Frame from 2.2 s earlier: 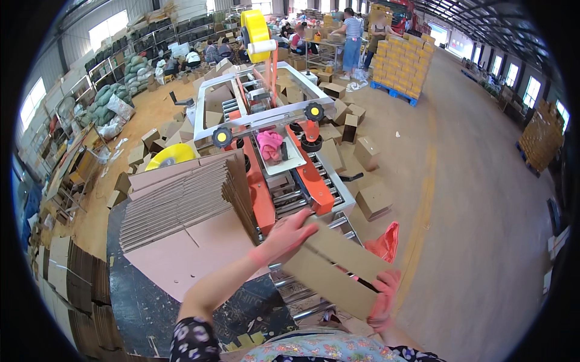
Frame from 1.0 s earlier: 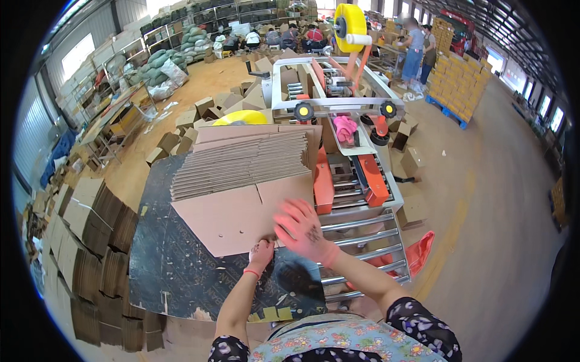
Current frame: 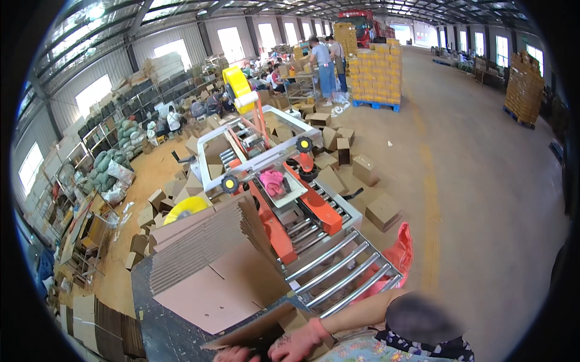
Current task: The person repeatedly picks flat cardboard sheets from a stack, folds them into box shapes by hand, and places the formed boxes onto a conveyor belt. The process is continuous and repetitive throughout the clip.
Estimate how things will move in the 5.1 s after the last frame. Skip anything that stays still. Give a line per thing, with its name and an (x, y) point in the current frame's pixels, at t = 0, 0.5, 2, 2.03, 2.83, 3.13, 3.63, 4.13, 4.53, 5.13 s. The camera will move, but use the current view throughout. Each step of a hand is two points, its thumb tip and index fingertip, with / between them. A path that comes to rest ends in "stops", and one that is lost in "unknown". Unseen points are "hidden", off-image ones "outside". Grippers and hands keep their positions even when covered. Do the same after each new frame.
brown cardboard box: (263, 335) (278, 340) hidden hidden hidden hidden hidden hidden hidden hidden
brown cardboard box: (225, 290) (225, 290) (269, 335) (268, 332) (347, 260) (308, 219) (295, 201) hidden hidden hidden
brown cardboard box: hidden hidden (222, 284) (222, 284) (222, 284) (222, 284) (233, 296) (309, 308) (321, 314) (311, 219)
left hand: (257, 361)/(254, 355) (241, 335)/(226, 322) (271, 341)/(261, 342) (275, 343)/(265, 343) (329, 229)/(325, 221) (302, 254)/(300, 245) (196, 302)/(187, 289) (270, 342)/(260, 333) (255, 334)/(238, 315) (325, 239)/(325, 227)
right hand: outside (318, 338)/(302, 328) (301, 354)/(308, 348) (293, 355)/(302, 351) (386, 286)/(386, 273) (315, 239)/(319, 225) (242, 324)/(237, 318) (289, 337)/(292, 335) (324, 311)/(319, 301) (326, 239)/(326, 228)

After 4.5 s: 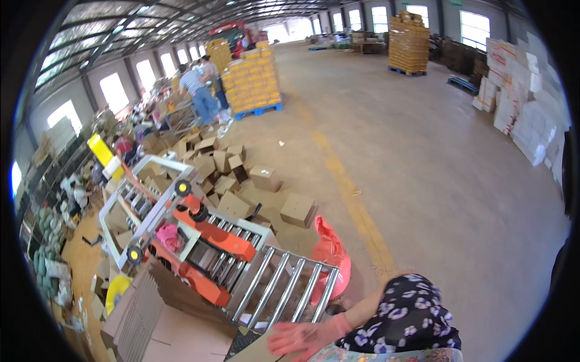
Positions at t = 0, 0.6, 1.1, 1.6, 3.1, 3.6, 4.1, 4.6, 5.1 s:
brown cardboard box: (267, 348) (214, 261) (188, 257) hidden hidden hidden hidden hidden hidden
brown cardboard box: (186, 339) (186, 339) (182, 360) (256, 356) (195, 251) hidden hidden hidden hidden
brown cardboard box: hidden hidden hidden (184, 338) (175, 355) outside outside (230, 272) (191, 259)
brown cardboard box: hidden hidden hidden hidden hidden (165, 345) (165, 345) (165, 345) (165, 361)
left hand: outside (237, 273)/(231, 263) outside/(158, 357) outside outside/(143, 361) outside outside (232, 240)/(225, 234) outside/(149, 361)
right hand: (272, 342)/(261, 336) (238, 273)/(233, 262) outside outside (176, 356)/(153, 345) outside (273, 353)/(262, 344) (269, 275)/(265, 263) (176, 359)/(160, 352)

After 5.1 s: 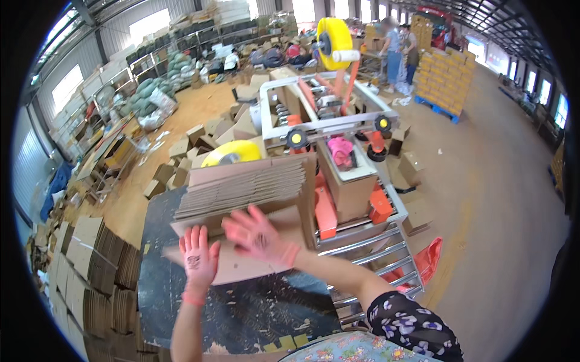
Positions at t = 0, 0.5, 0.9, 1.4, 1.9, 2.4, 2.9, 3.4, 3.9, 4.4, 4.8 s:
brown cardboard box: (237, 249) (286, 315) (290, 313) (391, 255) (378, 229) (355, 197) hidden hidden hidden hidden hidden
brown cardboard box: hidden (244, 236) (244, 236) (244, 236) (244, 236) (242, 237) (240, 279) (284, 319) (340, 286) (373, 207) (348, 181)
brown cardboard box: hidden hidden hidden hidden hidden hidden (246, 227) (246, 227) (246, 227) (246, 227) (239, 247)
left hand: (218, 245)/(207, 229) (277, 303)/(263, 307) (276, 319)/(272, 298) (378, 210)/(381, 201) (384, 266)/(386, 240) (288, 256)/(286, 246) (197, 246)/(187, 239) (264, 353)/(260, 338) (305, 254)/(306, 250) (346, 241)/(347, 229) (220, 244)/(211, 226)
right hand: (238, 249)/(231, 232) (310, 342)/(315, 342) (320, 289)/(314, 271) (410, 287)/(414, 276) (414, 259)/(416, 246) (274, 225)/(272, 203) (286, 304)/(287, 296) (286, 339)/(272, 328) (381, 303)/(379, 291) (372, 227)/(374, 218) (246, 256)/(246, 247)

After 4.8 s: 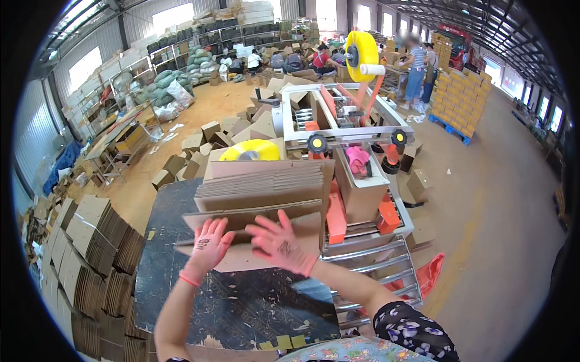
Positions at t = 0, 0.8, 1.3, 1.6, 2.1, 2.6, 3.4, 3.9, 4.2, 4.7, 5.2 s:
brown cardboard box: (249, 243) (302, 317) (310, 309) (316, 310) (402, 265) (381, 225) (366, 190) hidden hidden hidden hidden
brown cardboard box: hidden (259, 227) (259, 227) (259, 227) (259, 227) (259, 227) (261, 225) (296, 307) (295, 313) (337, 296) (377, 209)
left hand: (231, 238)/(224, 220) (271, 327)/(257, 333) (290, 355)/(290, 337) (289, 312)/(288, 292) (394, 225)/(394, 217) (393, 242)/(394, 223) (258, 227)/(248, 215) (262, 284)/(253, 288) (267, 344)/(269, 329) (321, 261)/(311, 250) (351, 234)/(351, 225)
right hand: (256, 252)/(258, 243) (336, 338)/(343, 332) (311, 337)/(310, 332) (344, 286)/(351, 266) (423, 295)/(423, 286) (390, 265)/(392, 253) (264, 209)/(262, 192) (347, 335)/(349, 331) (298, 337)/(290, 328) (381, 313)/(379, 303) (364, 230)/(371, 217)

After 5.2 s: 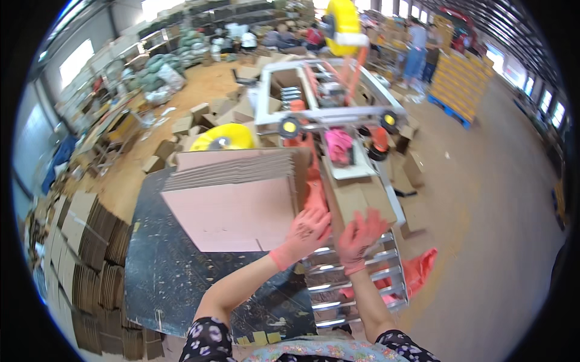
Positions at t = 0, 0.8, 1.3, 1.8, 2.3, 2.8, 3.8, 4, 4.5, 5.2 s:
brown cardboard box: (234, 215) (249, 311) (255, 317) (384, 248) (343, 184) hidden hidden hidden hidden hidden
brown cardboard box: hidden (235, 214) (235, 214) (235, 214) (234, 213) (262, 308) (379, 261) (367, 220) (336, 165) hidden
brown cardboard box: hidden hidden hidden hidden hidden (232, 212) (232, 212) (232, 212) (225, 221) (268, 308)
left hand: (328, 229)/(328, 219) (239, 297)/(228, 301) (227, 308)/(218, 288) (386, 204)/(385, 195) (230, 214)/(220, 202) (226, 278)/(212, 282) (376, 208)/(374, 198) (379, 205)/(380, 193) (211, 216)/(201, 196) (239, 351)/(243, 331)
right hand: (342, 226)/(349, 212) (286, 349)/(296, 342) (292, 313)/(287, 295) (393, 277)/(397, 265) (236, 204)/(234, 176) (295, 344)/(305, 336) (400, 292)/(403, 281) (383, 249)/(387, 238) (226, 221)/(226, 206) (264, 336)/(251, 323)

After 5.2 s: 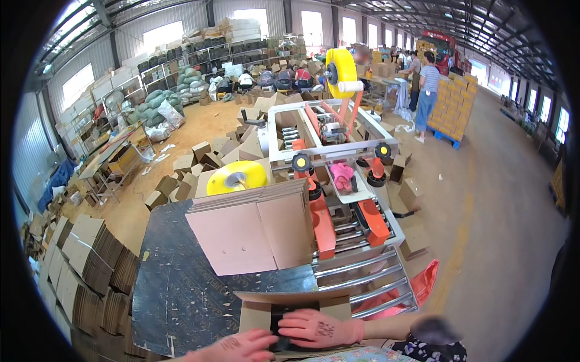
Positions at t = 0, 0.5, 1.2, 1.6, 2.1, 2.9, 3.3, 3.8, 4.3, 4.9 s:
brown cardboard box: (295, 319) (349, 298) (361, 211) hidden hidden hidden hidden hidden hidden hidden
brown cardboard box: (251, 235) (251, 235) (259, 234) (249, 263) (297, 321) (376, 248) (364, 211) hidden hidden hidden
brown cardboard box: hidden hidden hidden (262, 223) (262, 223) (262, 223) (265, 223) (255, 235) (253, 239) (254, 259)
left hand: (270, 357)/(273, 339) (335, 268)/(333, 257) (283, 243)/(275, 232) (224, 237)/(207, 228) outside/(278, 354) (385, 216)/(384, 206) (293, 246)/(286, 236) (248, 262)/(244, 255) (241, 245)/(230, 234) (222, 238)/(209, 236)
right hand: (294, 341)/(281, 331) (395, 316)/(394, 306) (262, 214)/(265, 192) (269, 284)/(271, 279) (296, 345)/(283, 335) (396, 272)/(397, 262) (269, 211)/(269, 194) (281, 247)/(285, 244) (260, 222)/(257, 203) (266, 289)/(271, 281)

